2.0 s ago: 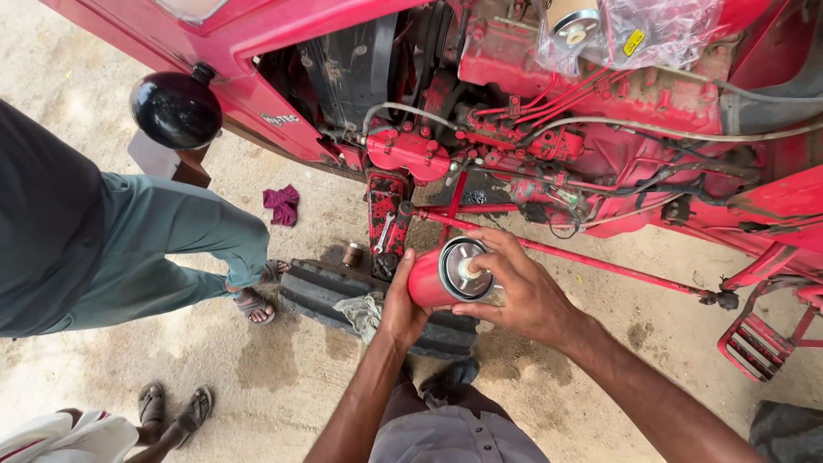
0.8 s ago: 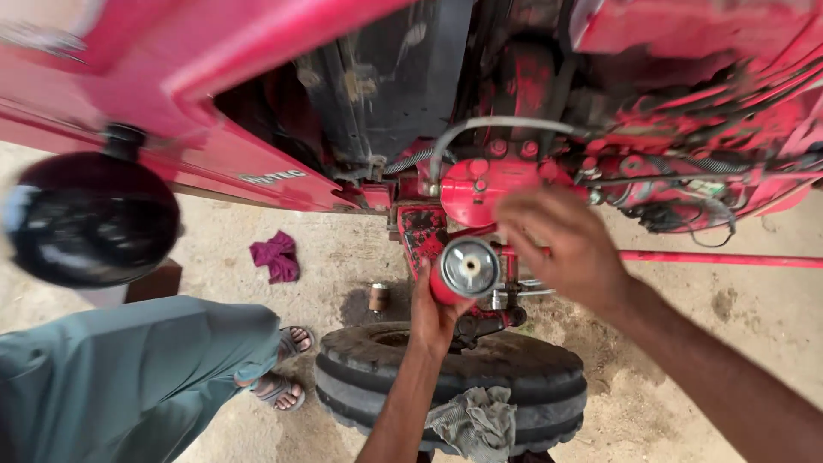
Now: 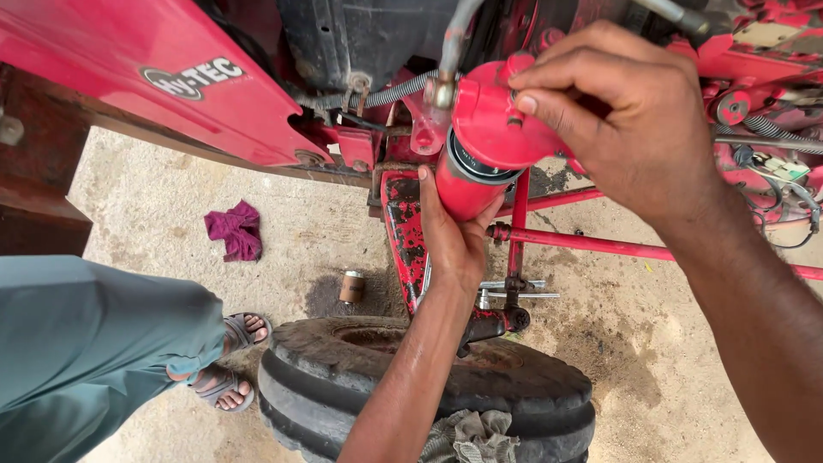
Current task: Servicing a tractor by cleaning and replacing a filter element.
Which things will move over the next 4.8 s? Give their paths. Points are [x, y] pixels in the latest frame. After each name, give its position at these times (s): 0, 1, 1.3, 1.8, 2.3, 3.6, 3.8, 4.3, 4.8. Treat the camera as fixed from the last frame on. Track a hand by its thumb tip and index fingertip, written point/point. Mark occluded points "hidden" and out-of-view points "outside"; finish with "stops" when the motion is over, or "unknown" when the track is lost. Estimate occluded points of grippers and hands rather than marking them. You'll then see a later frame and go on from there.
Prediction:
red filter canister: [472, 180] [482, 201] [477, 198] [479, 199] [485, 202] [473, 202] [472, 202] [478, 208] [469, 203]
small filter retaining bolt: [517, 99] [568, 126] [562, 117] [556, 103] [558, 106] [550, 111] [549, 107] [529, 121] [522, 141]
left hand: [418, 173]/[453, 157] [434, 158]/[465, 137] [440, 150]/[469, 132] [438, 152]/[473, 132] [451, 150]/[487, 132] [415, 164]/[457, 141] [412, 165]/[452, 157] [416, 173]/[460, 145] [429, 164]/[458, 160]
right hand: [526, 102]/[527, 88] [567, 144]/[555, 116] [562, 143]/[551, 113] [560, 146]/[542, 107] [560, 148]/[540, 111] [552, 139]/[554, 119] [547, 143]/[563, 116] [513, 150]/[547, 135] [513, 163]/[537, 143]

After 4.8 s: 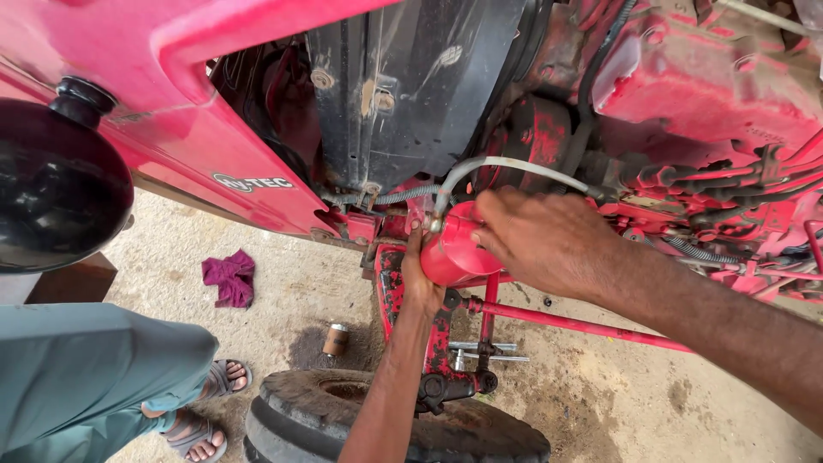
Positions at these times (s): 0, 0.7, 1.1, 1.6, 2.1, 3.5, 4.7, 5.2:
red filter canister: [445, 260] [449, 270] [459, 266] [470, 270] [463, 260] [445, 254] [426, 255] [496, 255]
small filter retaining bolt: [484, 221] [491, 232] [504, 230] [504, 226] [497, 220] [480, 214] [465, 229] [530, 227]
left hand: [414, 224]/[438, 223] [419, 233]/[458, 233] [422, 223]/[468, 244] [411, 249]/[428, 227] [423, 229]/[456, 222] [410, 221]/[445, 227] [391, 236]/[414, 237] outside/[485, 438]
right hand: [478, 235]/[497, 221] [478, 244]/[498, 220] [479, 237]/[497, 214] [484, 232]/[494, 209] [478, 231]/[501, 220] [465, 226]/[486, 215] [446, 231]/[462, 243] outside/[503, 462]

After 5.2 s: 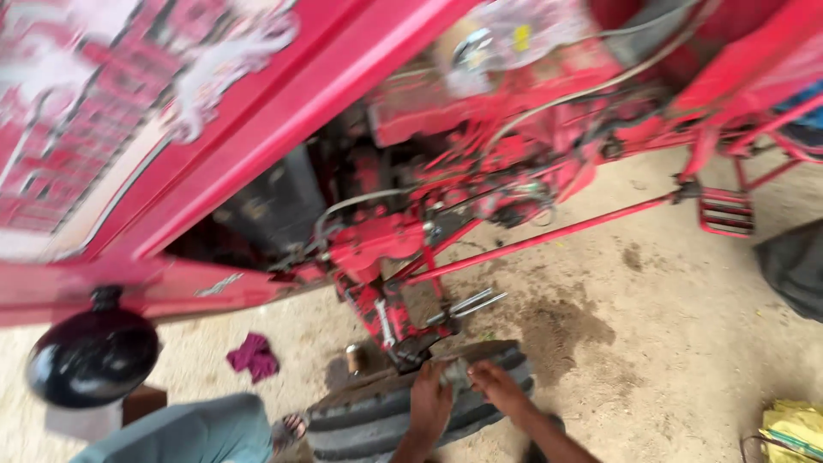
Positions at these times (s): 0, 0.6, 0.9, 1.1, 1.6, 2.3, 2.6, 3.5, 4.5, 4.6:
red filter canister: hidden outside outside outside outside outside outside [683, 251] [488, 263] [473, 273]
grey rag: [455, 374] [770, 362] [790, 261] outside outside outside outside outside [522, 311] [519, 314]
left hand: [454, 387]/[453, 366] [760, 343]/[755, 317] [779, 212]/[754, 187] outside outside outside outside [677, 245]/[637, 230] [451, 289]/[446, 266] [435, 296]/[436, 271]
right hand: [472, 367]/[470, 373] [812, 271]/[763, 260] outside/[777, 246] outside outside outside outside [735, 221]/[710, 235] [486, 329]/[472, 313] [480, 290]/[468, 287]

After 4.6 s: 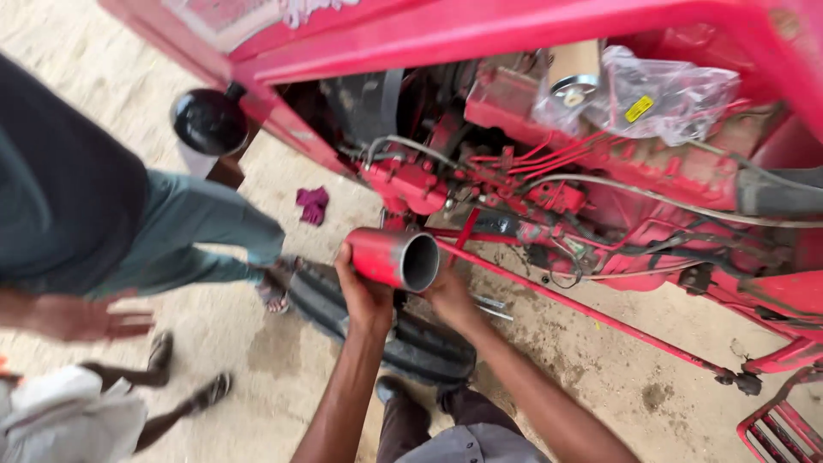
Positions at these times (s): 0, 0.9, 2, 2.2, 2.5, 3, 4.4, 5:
red filter canister: [392, 258] [421, 204] [420, 221] [450, 279] [458, 281] [441, 246] [454, 273] [446, 250]
beige filter element: [575, 71] [575, 71] [559, 176] [518, 278] [511, 326] [498, 283] [466, 293] [454, 254]
clear plastic bag with yellow label: [653, 100] [591, 155] [545, 177] [517, 264] [446, 261] [358, 258] stops
grey rag: [407, 313] [348, 298] stops
left hand: [341, 246]/[367, 234] [383, 153]/[418, 172] [376, 179]/[416, 192] [417, 218]/[454, 238] [431, 229]/[465, 252] [403, 201]/[444, 214] [428, 226]/[449, 243] [411, 212]/[451, 234]
right hand: [414, 281]/[412, 272] [662, 177]/[671, 170] [547, 187]/[568, 170] [523, 278]/[530, 276] [510, 301]/[540, 314] [505, 314]/[542, 267] [487, 252]/[493, 228] [462, 263]/[462, 248]

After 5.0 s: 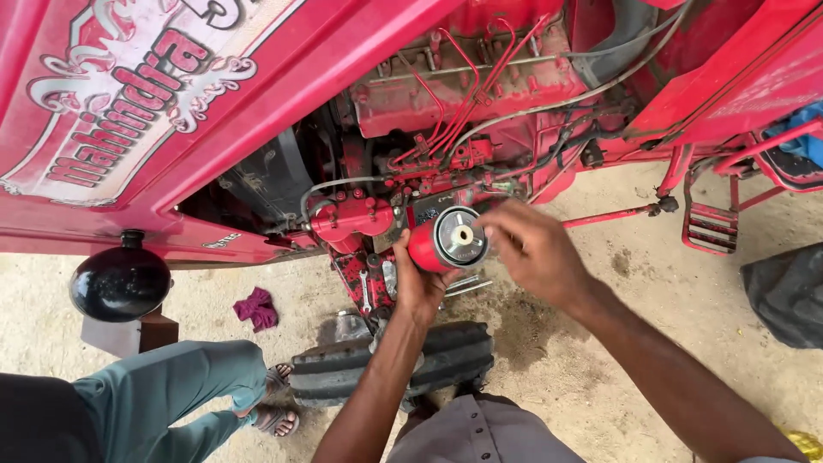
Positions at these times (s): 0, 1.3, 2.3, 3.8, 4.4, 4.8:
red filter canister: [445, 242] [402, 280] [403, 257] [397, 238] [395, 233] [401, 234]
beige filter element: [460, 237] [428, 280] [406, 249] [393, 226] [390, 221] hidden
left hand: [401, 229]/[440, 226] [371, 280]/[380, 264] [384, 266]/[397, 254] [373, 247]/[384, 233] [369, 248]/[379, 229] [381, 238]/[388, 223]
right hand: [489, 228]/[480, 218] [415, 303]/[415, 260] [398, 270]/[405, 230] [382, 213]/[378, 207] [377, 208]/[374, 203] [382, 215]/[378, 209]

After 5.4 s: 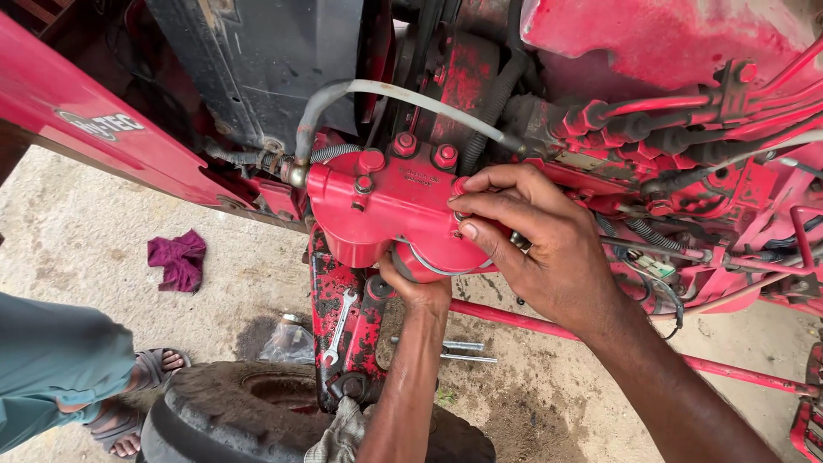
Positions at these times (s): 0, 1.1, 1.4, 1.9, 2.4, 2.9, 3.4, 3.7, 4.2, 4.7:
red filter canister: [424, 260] [429, 263] [425, 268] [424, 271] [424, 277] [427, 279] [428, 283] [428, 276] [431, 273] [404, 306]
small filter retaining bolt: [462, 216] [468, 220] [468, 224] [460, 219] [459, 221] [462, 222] [467, 228] [466, 222] [476, 219] [446, 245]
left hand: [382, 239]/[406, 212] [385, 242]/[406, 217] [388, 241]/[409, 220] [385, 247]/[406, 223] [381, 251]/[400, 226] [384, 249]/[402, 225] [384, 253]/[402, 228] [390, 243]/[414, 221] [400, 234]/[429, 218] [362, 276]/[390, 270]
right hand: [466, 230]/[455, 204] [482, 229]/[463, 207] [469, 239]/[480, 216] [448, 228]/[489, 230] [445, 225]/[485, 227] [447, 226]/[484, 230] [452, 243]/[478, 225] [455, 236]/[476, 207] [460, 236]/[479, 208] [429, 265]/[460, 247]

